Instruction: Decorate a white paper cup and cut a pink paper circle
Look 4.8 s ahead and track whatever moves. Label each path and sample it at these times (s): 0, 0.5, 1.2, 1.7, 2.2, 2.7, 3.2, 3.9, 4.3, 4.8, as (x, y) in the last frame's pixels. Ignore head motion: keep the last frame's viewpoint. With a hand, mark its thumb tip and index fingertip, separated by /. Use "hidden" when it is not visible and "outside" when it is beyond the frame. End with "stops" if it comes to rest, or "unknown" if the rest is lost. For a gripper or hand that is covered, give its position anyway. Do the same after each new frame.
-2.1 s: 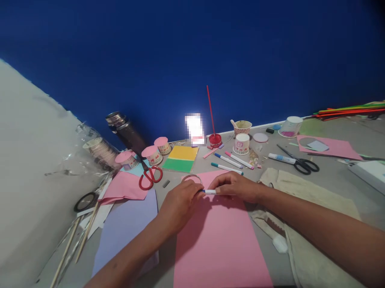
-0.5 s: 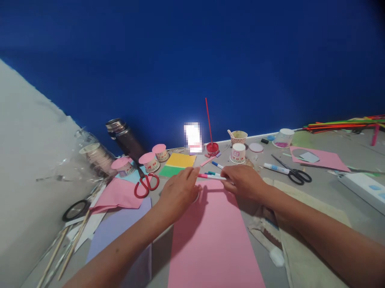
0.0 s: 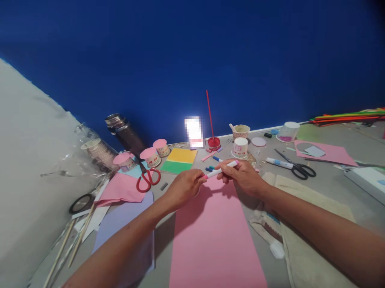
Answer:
white marker with pink tip: (221, 170) (230, 159) (183, 176) (146, 168) (145, 170) (152, 169) (161, 168) (157, 200) (148, 217) (154, 224)
left hand: (205, 176)/(201, 185) (190, 165)/(185, 173) (199, 213)/(198, 197) (206, 217)/(199, 205) (208, 219)/(199, 202) (206, 218)/(199, 201) (206, 218)/(199, 202) (202, 214)/(198, 196) (193, 208)/(193, 186) (188, 210)/(191, 186)
right hand: (218, 164)/(215, 169) (228, 149)/(229, 154) (220, 162)/(224, 167) (186, 157)/(192, 166) (172, 162)/(181, 167) (175, 164)/(182, 169) (188, 160)/(196, 169) (203, 173)/(207, 181) (203, 187)/(205, 191) (195, 206)/(193, 206)

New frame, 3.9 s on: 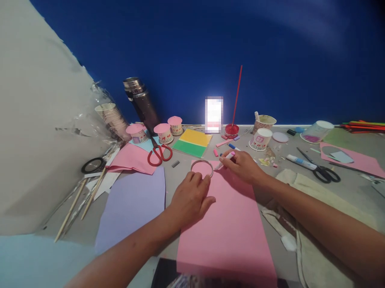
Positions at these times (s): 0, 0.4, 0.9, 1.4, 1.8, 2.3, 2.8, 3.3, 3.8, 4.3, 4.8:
white marker with pink tip: (224, 162) (224, 170) (215, 184) (236, 162) (209, 150) (185, 167) (179, 173) (180, 160) (187, 151) (203, 147) (221, 152)
left hand: (212, 196)/(211, 179) (204, 190)/(208, 168) (198, 191)/(207, 168) (204, 190)/(205, 193) (244, 216)/(230, 184) (243, 208)/(227, 182) (244, 205)/(228, 179) (245, 205)/(224, 182) (244, 206)/(225, 181) (241, 206)/(223, 180) (233, 199)/(223, 183)
right hand: (220, 157)/(222, 166) (220, 170)/(219, 175) (209, 188)/(206, 187) (230, 162)/(229, 165) (200, 148)/(208, 156) (181, 172)/(194, 173) (178, 177)/(187, 177) (174, 161)/(184, 163) (181, 149)/(190, 153) (199, 143)/(208, 152) (217, 145)/(222, 157)

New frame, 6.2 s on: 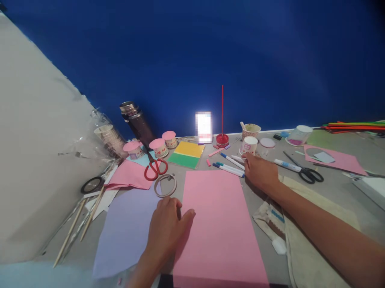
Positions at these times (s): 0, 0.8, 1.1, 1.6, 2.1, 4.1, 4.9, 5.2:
white marker with pink tip: (239, 159) (237, 155) (236, 157) (227, 162) (224, 166) (240, 162) stops
pink marker cap: (209, 162) (209, 162) (211, 162) (215, 160) (216, 165) (229, 155) stops
large pink paper sheet: (217, 224) (217, 224) (217, 224) (217, 224) (217, 224) (183, 205) (198, 212) (198, 213)
black-handled scissors: (304, 171) (304, 171) (304, 171) (304, 171) (304, 171) (321, 143) (237, 187) (237, 188)
left hand: (189, 208)/(182, 212) (201, 160)/(200, 168) (211, 159)/(210, 161) (217, 159)/(213, 163) (217, 163)/(216, 166) (179, 185)/(180, 184) (185, 185)/(192, 180) (186, 188)/(195, 181)
right hand: (247, 161)/(244, 158) (243, 158)/(237, 156) (241, 159)/(235, 158) (236, 163)/(229, 163) (231, 165)/(226, 167) (307, 153)/(297, 156) (240, 189)/(238, 202) (235, 191)/(241, 202)

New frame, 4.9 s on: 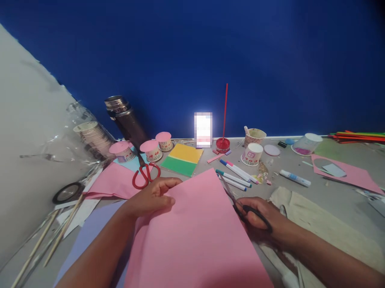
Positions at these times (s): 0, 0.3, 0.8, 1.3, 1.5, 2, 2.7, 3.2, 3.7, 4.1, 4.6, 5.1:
large pink paper sheet: (192, 236) (192, 237) (192, 236) (191, 237) (190, 237) (188, 237) (182, 241) (178, 244) (175, 249) (174, 252) (175, 255) (174, 256)
black-handled scissors: (242, 209) (241, 209) (241, 209) (240, 210) (240, 210) (238, 210) (239, 211) (239, 212) (240, 215) stops
left hand: (177, 204)/(187, 195) (179, 207)/(191, 197) (179, 205)/(190, 195) (179, 206)/(189, 196) (178, 205)/(189, 196) (175, 205)/(187, 196) (174, 207)/(185, 197) (174, 209)/(184, 201) (172, 212)/(182, 204) (171, 213)/(185, 203) (173, 215)/(186, 206) (172, 215)/(186, 206)
right hand: (248, 216)/(242, 226) (240, 219)/(245, 226) (237, 223)/(244, 225) (243, 220)/(244, 225) (241, 220)/(242, 225) (238, 222)/(243, 227) (236, 230)/(244, 228) (239, 231)/(245, 231) (239, 237)/(250, 231) stops

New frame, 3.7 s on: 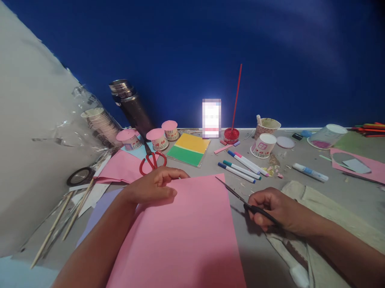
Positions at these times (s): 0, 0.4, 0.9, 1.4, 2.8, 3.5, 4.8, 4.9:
large pink paper sheet: (180, 234) (180, 236) (180, 239) (179, 240) (180, 250) (172, 245) (214, 208) (210, 206)
black-handled scissors: (248, 206) (248, 207) (249, 207) (249, 208) (253, 205) (265, 175) (261, 182) (257, 187)
left hand: (178, 199)/(188, 191) (177, 199)/(191, 191) (179, 201)/(192, 193) (178, 201)/(192, 194) (185, 204)/(197, 197) (204, 193)/(219, 201) (248, 251)/(244, 238) (238, 234)/(239, 225)
right hand: (247, 227)/(259, 222) (248, 225)/(259, 224) (250, 226)/(258, 224) (248, 225)/(259, 225) (250, 222)/(268, 222) (253, 196)/(249, 181) (250, 205)/(243, 193) (246, 209)/(240, 196)

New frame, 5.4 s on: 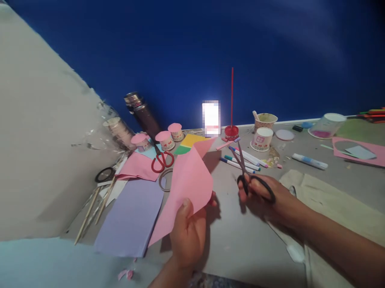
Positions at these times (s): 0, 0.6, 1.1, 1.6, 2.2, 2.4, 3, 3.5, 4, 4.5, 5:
large pink paper sheet: (186, 186) (183, 170) (182, 173) (189, 174) (190, 175) (189, 176) (181, 182) (180, 183) (179, 183) (177, 183) (175, 185)
black-handled scissors: (247, 176) (233, 204) (230, 206) (232, 197) (233, 197) (236, 195) (232, 204) (233, 205) (232, 206) (232, 207) (232, 211)
left hand: (193, 192)/(199, 183) (186, 182)/(192, 173) (190, 178)/(195, 167) (195, 181)/(205, 171) (196, 183)/(204, 172) (198, 184)/(200, 173) (193, 193)/(194, 181) (197, 196)/(191, 178) (192, 195)/(193, 178) (192, 197)/(194, 178) (190, 202)/(196, 182)
right hand: (243, 181)/(239, 191) (231, 206)/(231, 226) (233, 211)/(234, 232) (232, 201)/(236, 228) (230, 202)/(237, 227) (236, 194)/(235, 219) (235, 206)/(236, 227) (233, 206)/(237, 228) (231, 209)/(239, 230) (230, 211)/(239, 231) (231, 213)/(241, 234)

